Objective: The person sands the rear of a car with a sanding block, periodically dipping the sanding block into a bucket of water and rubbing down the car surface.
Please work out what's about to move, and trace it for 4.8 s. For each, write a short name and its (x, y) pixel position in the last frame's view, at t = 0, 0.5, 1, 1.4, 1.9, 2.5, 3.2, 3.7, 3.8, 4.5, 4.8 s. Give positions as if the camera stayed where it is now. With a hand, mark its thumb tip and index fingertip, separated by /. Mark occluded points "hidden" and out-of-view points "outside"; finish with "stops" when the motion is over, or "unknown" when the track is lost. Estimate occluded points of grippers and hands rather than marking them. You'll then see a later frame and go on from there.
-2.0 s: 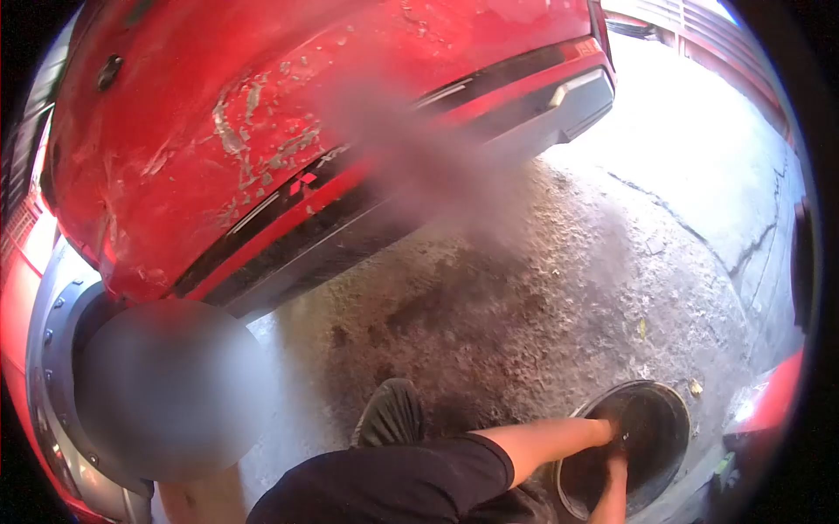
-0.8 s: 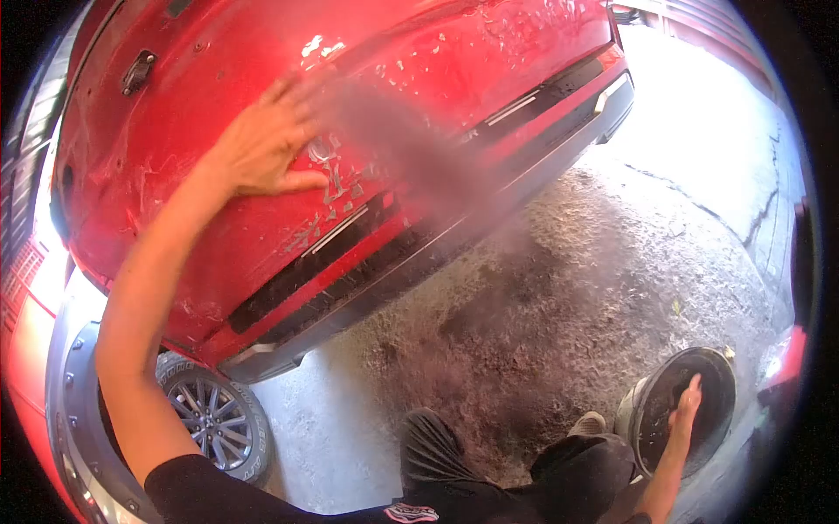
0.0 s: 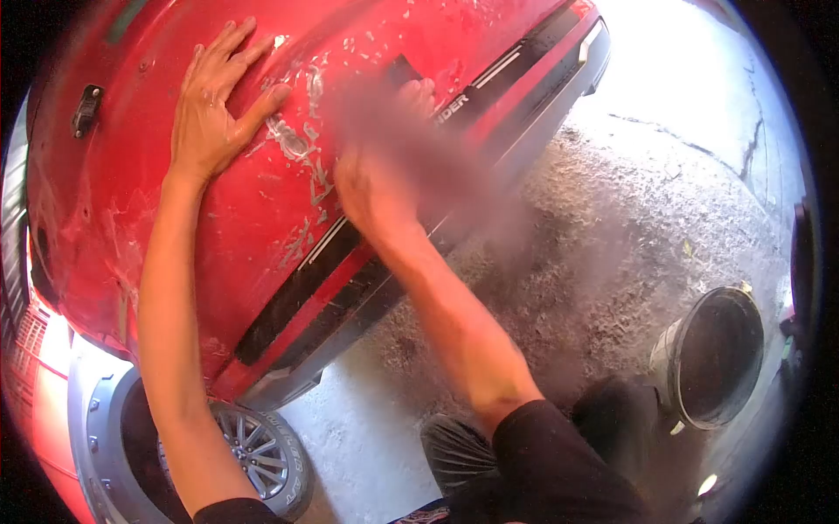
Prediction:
black sanding block: (392, 92) (353, 151) (327, 169) (360, 66) (346, 148) hidden hidden hidden hidden hidden hidden
left hand: (278, 91)/(271, 37) (277, 83)/(267, 36) (275, 83)/(263, 41) (275, 85)/(262, 46) (273, 80)/(260, 44) (269, 79)/(257, 45) (268, 77)/(253, 46) (270, 75)/(253, 46) stops
right hand: (339, 138)/(397, 99) (330, 171)/(378, 120) (320, 203)/(343, 135) (357, 114)/(368, 50) (338, 192)/(348, 138) (437, 133)/(427, 92) (411, 122)/(402, 95) (400, 121)/(390, 94) (408, 122)/(402, 95) (402, 122)/(391, 98) (410, 121)/(397, 99)

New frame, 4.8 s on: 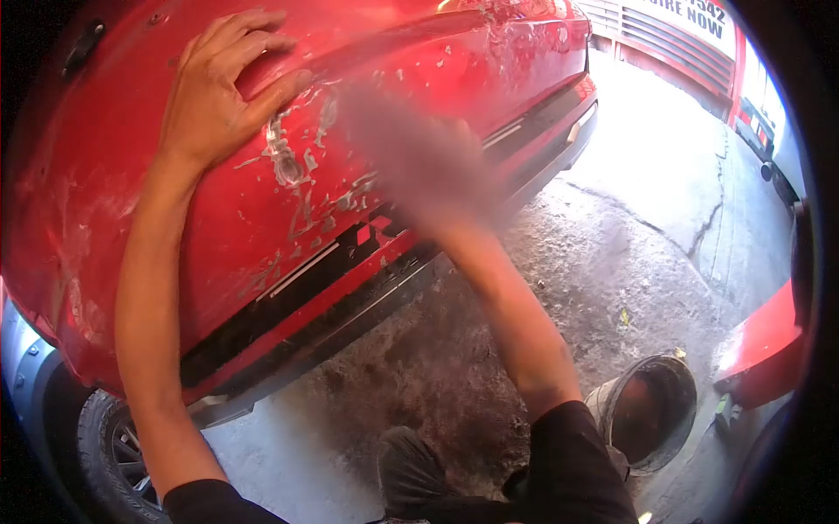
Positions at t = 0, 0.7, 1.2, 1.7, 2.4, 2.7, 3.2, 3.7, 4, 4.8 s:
right hand: (407, 172)/(404, 147) (409, 160)/(415, 142) (409, 176)/(410, 146) (401, 175)/(397, 141) (409, 172)/(405, 140) (411, 173)/(407, 141) (406, 173)/(407, 147) (422, 177)/(421, 144) (398, 180)/(398, 148) (411, 178)/(403, 140)

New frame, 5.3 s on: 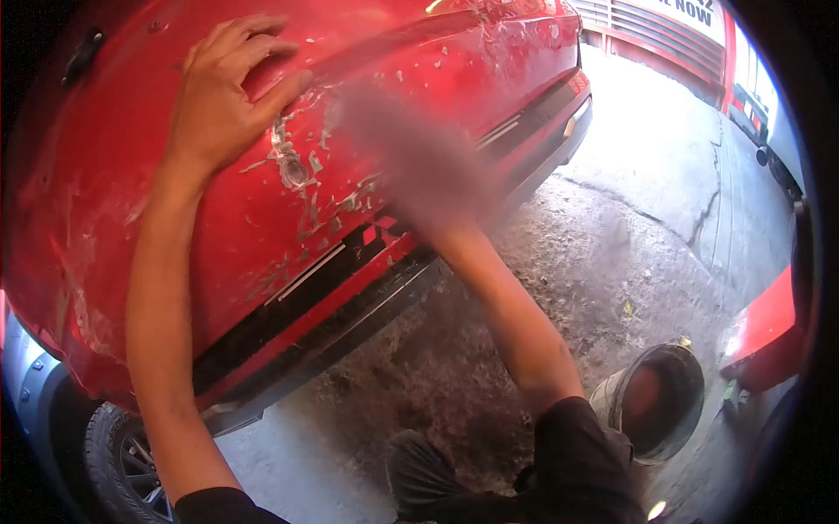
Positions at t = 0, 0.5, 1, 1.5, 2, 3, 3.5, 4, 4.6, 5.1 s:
black sanding block: hidden hidden hidden (436, 156) (392, 157) hidden hidden hidden (664, 246) (385, 167)
left hand: (291, 75)/(286, 45) (293, 75)/(286, 45) (293, 74)/(284, 45) (299, 74)/(292, 43) (297, 71)/(289, 44) (272, 64)/(271, 42) (321, 64)/(303, 46) unknown
right hand: (410, 182)/(405, 143) (401, 177)/(395, 139) (395, 173)/(385, 136) (401, 181)/(386, 145) (386, 185)/(362, 151) (641, 380)/(638, 383) (621, 412)/(623, 416) unknown

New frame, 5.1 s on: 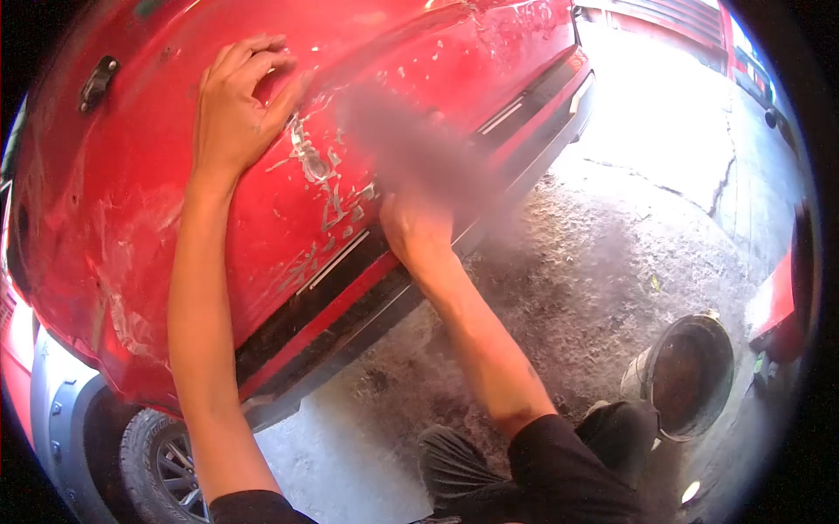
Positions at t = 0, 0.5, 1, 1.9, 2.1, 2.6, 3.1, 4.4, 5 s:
black sanding block: (399, 157) (366, 187) (364, 185) (388, 289) (391, 256) (352, 163) (332, 167) (362, 147) (358, 144)
left hand: (300, 78)/(287, 61) (301, 72)/(292, 56) (303, 73)/(294, 55) (370, 237)/(374, 234) (406, 244)/(393, 247) (380, 185)/(378, 152) (332, 190)/(381, 155) (378, 166)/(421, 141) (373, 166)/(414, 142)
right hand: (391, 191)/(411, 136) (347, 195)/(402, 145) (347, 200)/(395, 149) (369, 328)/(381, 250) (371, 332)/(387, 247) (431, 256)/(463, 206) stops

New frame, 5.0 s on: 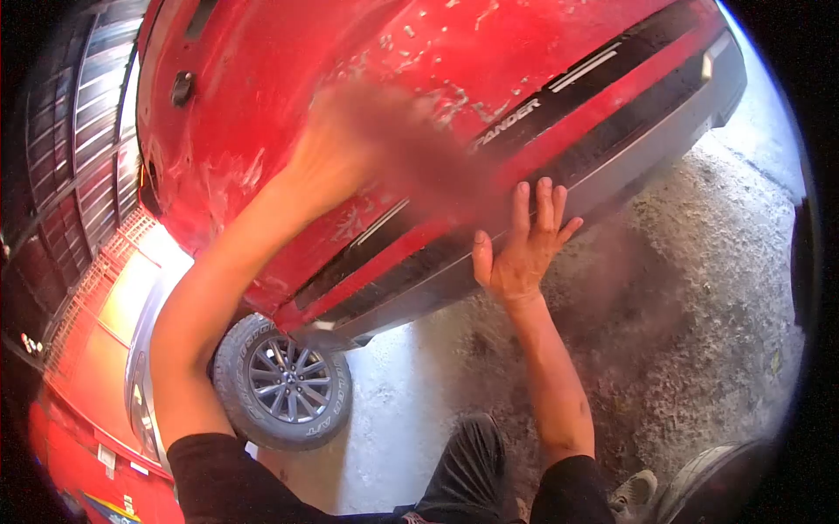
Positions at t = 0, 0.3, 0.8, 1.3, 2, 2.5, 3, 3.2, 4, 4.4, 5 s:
black sanding block: (363, 115) (353, 115) (404, 106) (372, 88) (373, 78) (373, 74) (434, 88) (425, 84) (360, 65) (406, 86) (365, 81)
left hand: (391, 134)/(434, 105) (389, 135)/(427, 104) (405, 128)/(451, 100) (392, 119)/(444, 98) (389, 124)/(427, 101) (417, 105)/(443, 90) (432, 110)/(461, 103) (431, 108)/(455, 99) (412, 96)/(433, 89) (430, 104)/(453, 94) (424, 106)/(445, 94)

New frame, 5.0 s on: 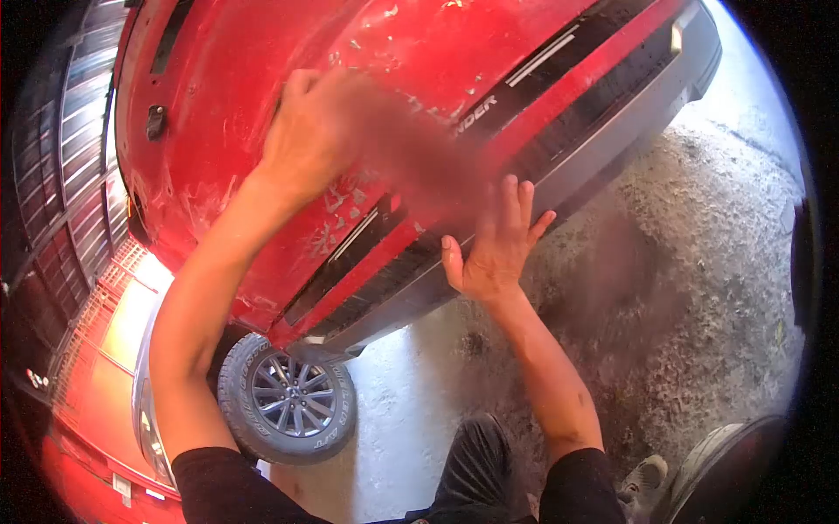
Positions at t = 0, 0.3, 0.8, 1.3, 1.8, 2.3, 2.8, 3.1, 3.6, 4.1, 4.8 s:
black sanding block: (315, 102) (312, 105) (368, 95) (337, 102) (331, 94) (387, 92) (359, 138) (336, 144) (325, 170) (377, 129) (412, 120)
left hand: (376, 120)/(395, 105) (383, 121)/(400, 106) (385, 116)/(401, 105) (368, 123)/(383, 108) (373, 118)/(388, 106) (401, 118)/(418, 105) (397, 134)/(397, 119) (382, 135)/(381, 123) (368, 152)/(367, 140) (393, 134)/(394, 124) (432, 135)/(434, 123)

